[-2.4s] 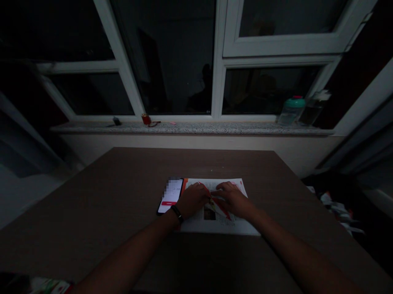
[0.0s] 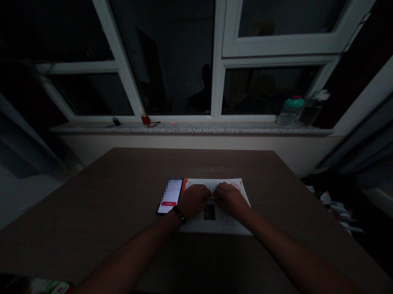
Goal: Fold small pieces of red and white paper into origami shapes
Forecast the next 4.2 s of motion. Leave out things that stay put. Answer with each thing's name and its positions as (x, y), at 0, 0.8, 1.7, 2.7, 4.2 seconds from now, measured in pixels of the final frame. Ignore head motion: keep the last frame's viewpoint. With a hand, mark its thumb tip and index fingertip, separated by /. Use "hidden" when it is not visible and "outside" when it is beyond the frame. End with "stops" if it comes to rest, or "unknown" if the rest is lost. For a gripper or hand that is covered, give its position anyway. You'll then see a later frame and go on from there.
left hand: (205, 198)/(209, 198) (210, 205)/(208, 203) (208, 198)/(209, 197) (205, 198)/(212, 200) (206, 201)/(211, 200)

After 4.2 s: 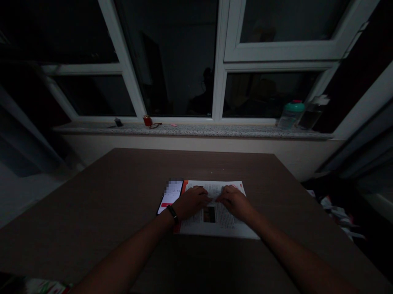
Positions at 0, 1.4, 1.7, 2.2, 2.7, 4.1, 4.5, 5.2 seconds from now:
right hand: (222, 201)/(217, 203) (217, 208)/(214, 200) (216, 207)/(213, 203) (216, 200)/(217, 203) (215, 200)/(216, 203) (217, 199)/(217, 200) (218, 199)/(217, 200) (221, 198)/(215, 200)

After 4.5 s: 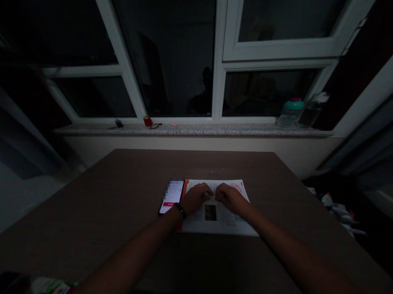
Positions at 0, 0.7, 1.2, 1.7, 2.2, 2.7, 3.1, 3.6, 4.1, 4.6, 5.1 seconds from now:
left hand: (208, 196)/(212, 196) (211, 204)/(213, 203) (210, 201)/(214, 197) (209, 209)/(213, 197) (204, 197)/(211, 196) (211, 202)/(216, 199) (213, 202)/(213, 197) (213, 201)/(212, 199) (211, 198)/(212, 197) stops
right hand: (219, 197)/(218, 198) (222, 197)/(216, 199) (219, 198)/(216, 197) (219, 211)/(216, 199) (217, 210)/(211, 200) (216, 198)/(218, 198) stops

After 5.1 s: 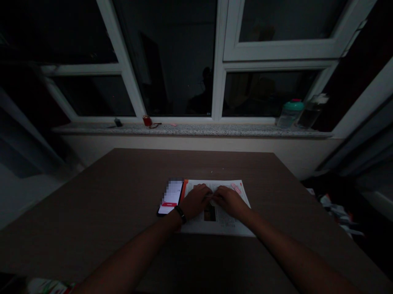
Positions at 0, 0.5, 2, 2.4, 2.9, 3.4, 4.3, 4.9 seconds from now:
red and white folded origami paper: (211, 197) (211, 198) (212, 195) (213, 197) (213, 198) (213, 208) stops
right hand: (214, 197)/(215, 200) (215, 199)/(215, 198) (217, 194)/(216, 196) (218, 194)/(217, 195) (217, 200)/(215, 201) (216, 208)/(214, 200) stops

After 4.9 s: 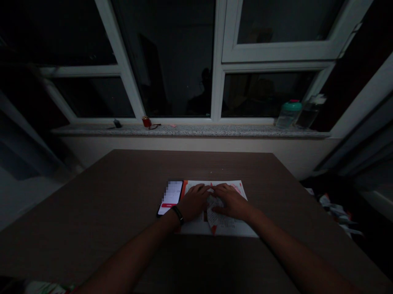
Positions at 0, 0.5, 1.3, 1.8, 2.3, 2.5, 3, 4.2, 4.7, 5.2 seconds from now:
red and white folded origami paper: (212, 209) (212, 209) (212, 206) (213, 204) (211, 197) (211, 198) (209, 208) (211, 202) stops
left hand: (206, 203)/(213, 195) (207, 204)/(213, 191) (208, 203)/(210, 198) (207, 203)/(211, 198) (206, 200)/(206, 200) (206, 200)/(205, 201) (208, 204)/(208, 203) (208, 201)/(209, 190) (209, 198)/(207, 195) (208, 197)/(207, 198)
right hand: (215, 211)/(212, 197) (215, 211)/(211, 197) (214, 204)/(211, 193) (215, 206)/(213, 197) (217, 199)/(216, 201) (216, 200)/(214, 199) (218, 197)/(216, 194) stops

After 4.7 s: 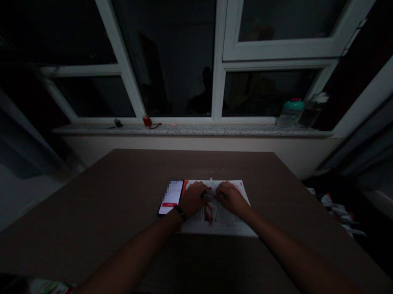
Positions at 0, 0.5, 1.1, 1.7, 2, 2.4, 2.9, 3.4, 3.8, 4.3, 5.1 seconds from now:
left hand: (209, 198)/(208, 195) (208, 197)/(208, 197) (209, 198)/(208, 201) (210, 206)/(209, 200) (210, 206)/(210, 200) (210, 202)/(210, 200) (210, 205)/(209, 201) (211, 204)/(210, 200) (213, 202)/(215, 202) (210, 199)/(207, 199) (208, 196)/(207, 194)

